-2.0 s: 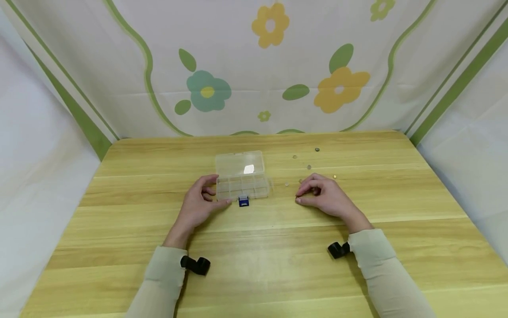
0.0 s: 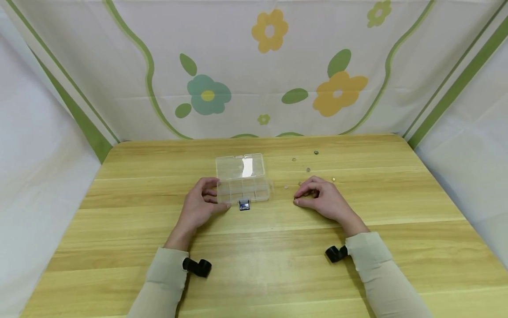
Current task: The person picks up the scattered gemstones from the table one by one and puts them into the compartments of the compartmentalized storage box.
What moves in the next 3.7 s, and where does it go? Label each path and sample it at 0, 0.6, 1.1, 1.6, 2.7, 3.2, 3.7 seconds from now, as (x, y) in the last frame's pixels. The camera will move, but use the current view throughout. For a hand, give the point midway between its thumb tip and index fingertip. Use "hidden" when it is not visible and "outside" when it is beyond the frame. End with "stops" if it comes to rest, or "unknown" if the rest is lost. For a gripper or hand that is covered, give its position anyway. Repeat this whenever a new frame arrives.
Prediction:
dark red gemstone: (295, 199) (297, 189) (288, 180) (272, 177) (260, 181) stops
right hand: (296, 200) (298, 191) (289, 181) (273, 180) (260, 182) stops

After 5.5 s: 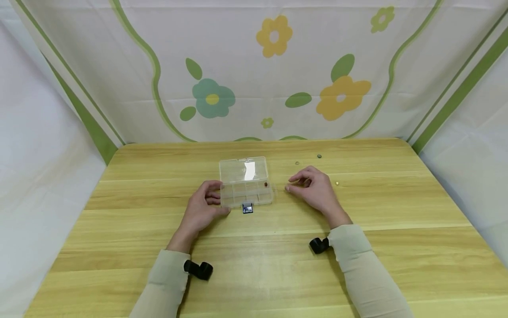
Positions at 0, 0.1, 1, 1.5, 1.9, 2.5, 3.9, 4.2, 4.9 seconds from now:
pale white gemstone: (287, 191) (287, 191) (288, 190) (288, 188) (286, 186) (276, 187) (267, 193) (267, 194) (268, 198)
right hand: (288, 186) (288, 187) (288, 192) (289, 190) (287, 187) (275, 189) (268, 196) unknown

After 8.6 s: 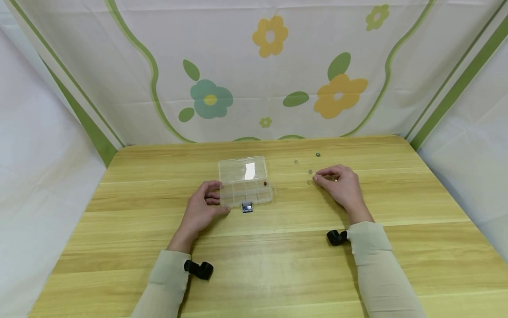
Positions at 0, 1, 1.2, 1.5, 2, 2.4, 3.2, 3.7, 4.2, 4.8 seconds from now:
light blue gemstone: (314, 176) (292, 178) (287, 180) (277, 182) (262, 188) (256, 193) stops
right hand: (317, 176) (293, 180) (288, 181) (278, 183) (263, 190) (256, 195) (253, 197) (253, 197) (261, 191) (285, 178)

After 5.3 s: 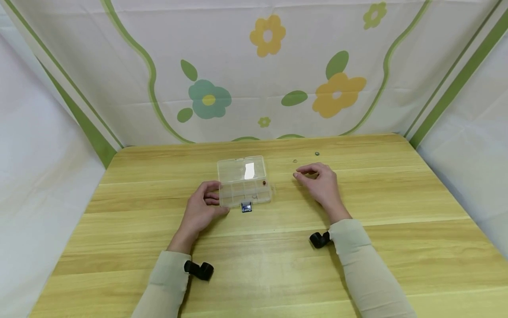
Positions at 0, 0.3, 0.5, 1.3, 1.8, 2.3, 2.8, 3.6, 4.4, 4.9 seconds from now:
gray gemstone: (309, 171) (309, 171) (309, 171) (309, 171) (309, 170) (309, 170) (308, 170) (309, 167) (297, 167) (283, 170)
right hand: (297, 173) (301, 171) (305, 170) (311, 169) (312, 170) (312, 170) (311, 171) (312, 167) (299, 168) (285, 171)

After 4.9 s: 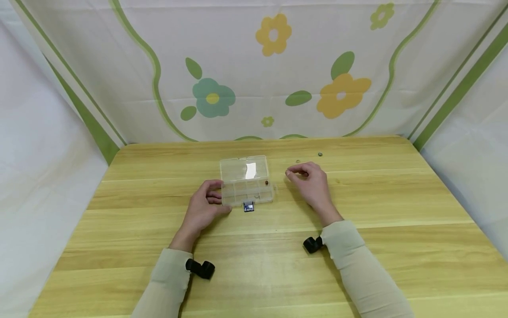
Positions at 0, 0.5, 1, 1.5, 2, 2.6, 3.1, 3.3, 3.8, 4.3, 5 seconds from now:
gray gemstone: (287, 170) (272, 174) (263, 177) (258, 182) (256, 183) stops
right hand: (288, 172) (272, 176) (263, 180) (258, 184) (256, 184) (256, 184) (257, 184) (259, 183) (267, 182) (283, 177) (306, 173)

